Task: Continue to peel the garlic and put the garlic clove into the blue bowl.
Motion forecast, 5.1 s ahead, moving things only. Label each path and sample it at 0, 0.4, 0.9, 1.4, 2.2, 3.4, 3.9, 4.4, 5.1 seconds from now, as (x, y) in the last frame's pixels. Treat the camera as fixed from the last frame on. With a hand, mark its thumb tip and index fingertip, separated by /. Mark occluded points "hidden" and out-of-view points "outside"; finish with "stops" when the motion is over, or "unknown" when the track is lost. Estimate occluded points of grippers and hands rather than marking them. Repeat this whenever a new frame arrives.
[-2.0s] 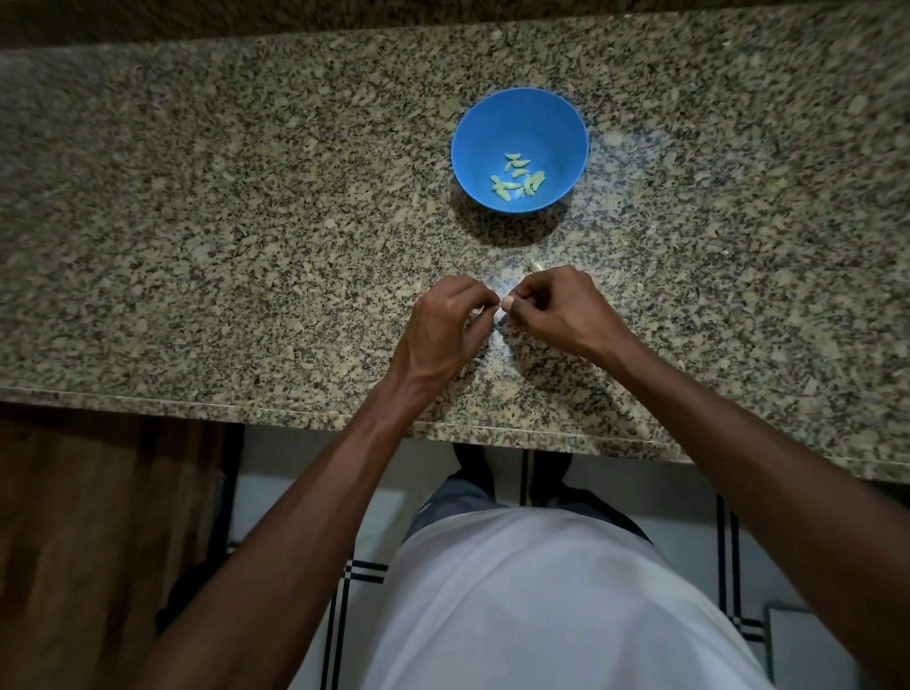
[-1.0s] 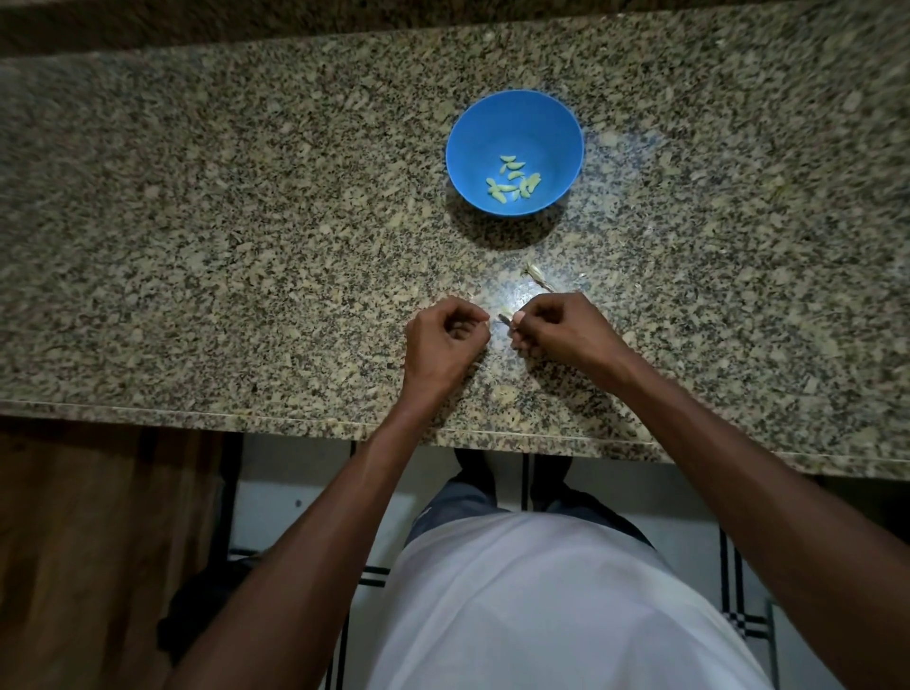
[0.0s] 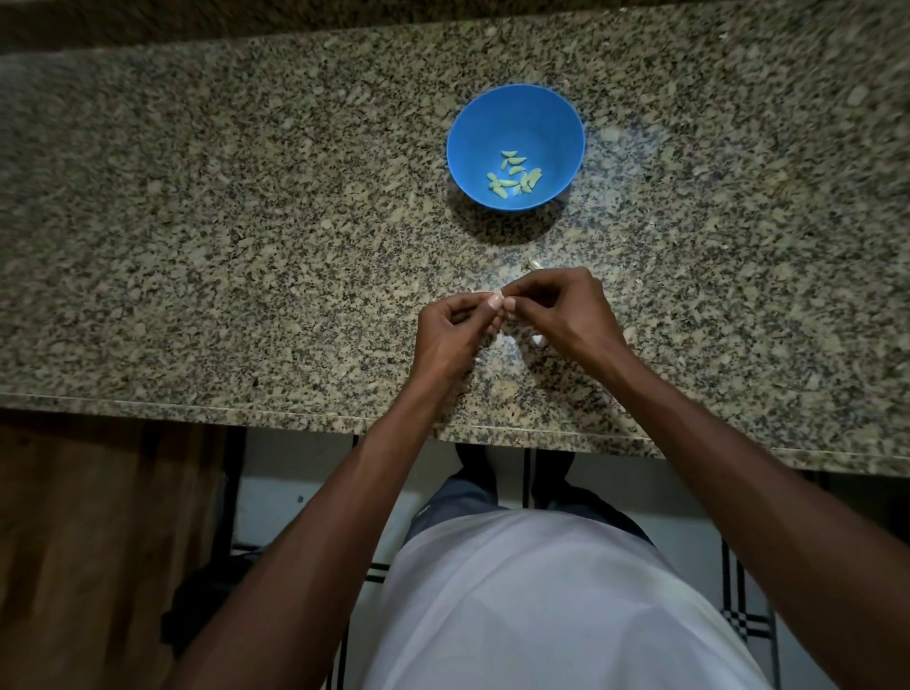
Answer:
small garlic clove: (502, 299) (495, 302) (493, 298) (505, 301) (507, 303) (503, 311) (505, 310) (511, 317) (588, 256)
left hand: (497, 304)/(494, 301) (491, 305)/(489, 306) (499, 296)/(484, 304) (501, 295)/(498, 298) (497, 303)/(488, 308) (494, 320)/(484, 301) (502, 313)/(487, 295) (517, 318)/(485, 297) (480, 291)/(485, 283)
right hand: (505, 300)/(504, 293) (500, 309)/(500, 301) (497, 297)/(496, 300) (512, 301)/(507, 296) (517, 306)/(513, 296) (512, 310)/(513, 288) (509, 313)/(506, 306) (509, 320)/(525, 283) (607, 250)/(586, 244)

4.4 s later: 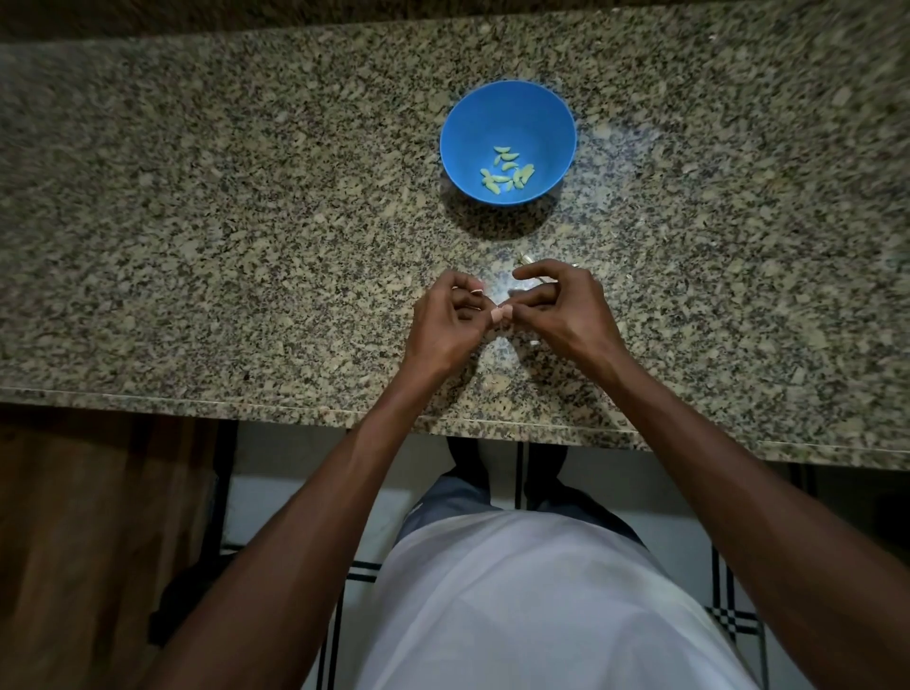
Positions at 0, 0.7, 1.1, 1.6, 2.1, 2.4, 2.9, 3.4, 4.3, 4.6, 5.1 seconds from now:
small garlic clove: (503, 310) (579, 251) (578, 255) (577, 261) stops
dry garlic skin with stalk: (526, 260) (526, 260) (523, 271) (506, 262) (520, 304) (508, 309) (537, 325) (545, 326) (549, 331) (547, 332) (558, 333)
thin garlic skin scraps: hidden (484, 289) (478, 292) (456, 269) (470, 314) (473, 347) hidden hidden (458, 342) hidden hidden
left hand: (508, 311)/(478, 291) (473, 285)/(478, 277) (465, 295)/(472, 288) (444, 269)/(453, 259) (443, 317)/(468, 307) (470, 349)/(478, 331) (459, 374)/(473, 362) (466, 303)/(475, 301) (450, 343)/(454, 333) (475, 368)/(481, 360) (463, 321)/(465, 313)
right hand: (501, 313)/(517, 278) (598, 245)/(577, 239) (524, 276)/(517, 279) (507, 266)/(493, 259) (533, 303)/(523, 290) (519, 303)/(507, 293) (539, 319)/(535, 306) (547, 319)/(543, 307) (550, 325)/(545, 316) (549, 327)/(544, 316) (559, 329)/(554, 318)

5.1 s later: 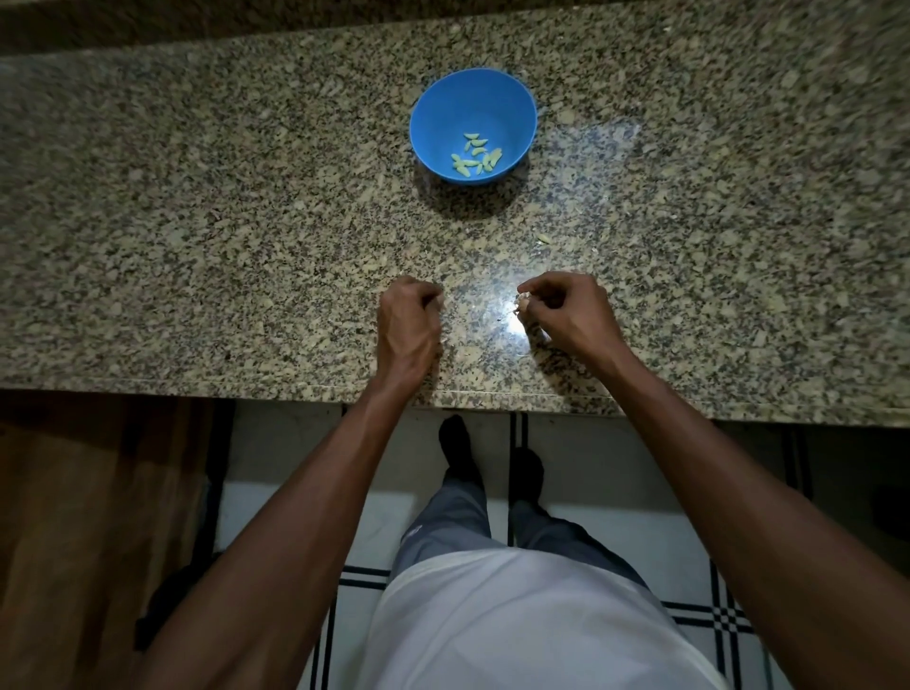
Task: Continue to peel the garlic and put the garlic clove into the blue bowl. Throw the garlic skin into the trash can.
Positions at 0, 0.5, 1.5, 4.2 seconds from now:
dry garlic skin with stalk: (523, 300) (523, 304) (251, 376) hidden
left hand: (435, 295)/(438, 288) (457, 315)/(471, 314) (193, 427)/(195, 424) (169, 636)/(180, 625)
right hand: (526, 298)/(522, 289) (525, 303)/(521, 294) (251, 379)/(249, 373) (192, 630)/(195, 618)

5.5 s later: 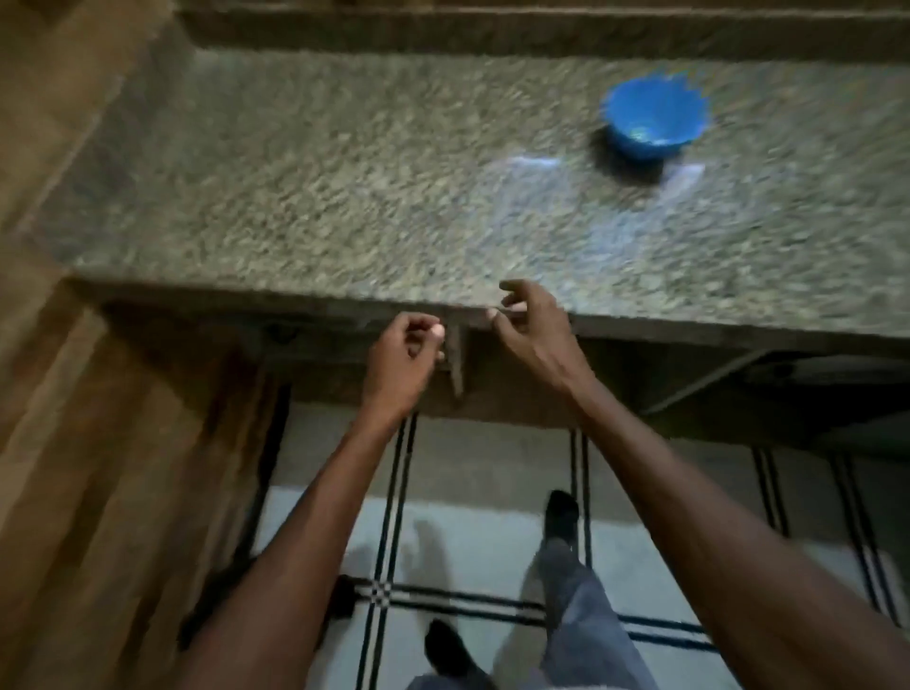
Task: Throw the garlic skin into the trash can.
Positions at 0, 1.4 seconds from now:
left hand: (437, 331)/(438, 330) (611, 178)/(609, 177)
right hand: (492, 310)/(501, 284) (724, 165)/(710, 164)

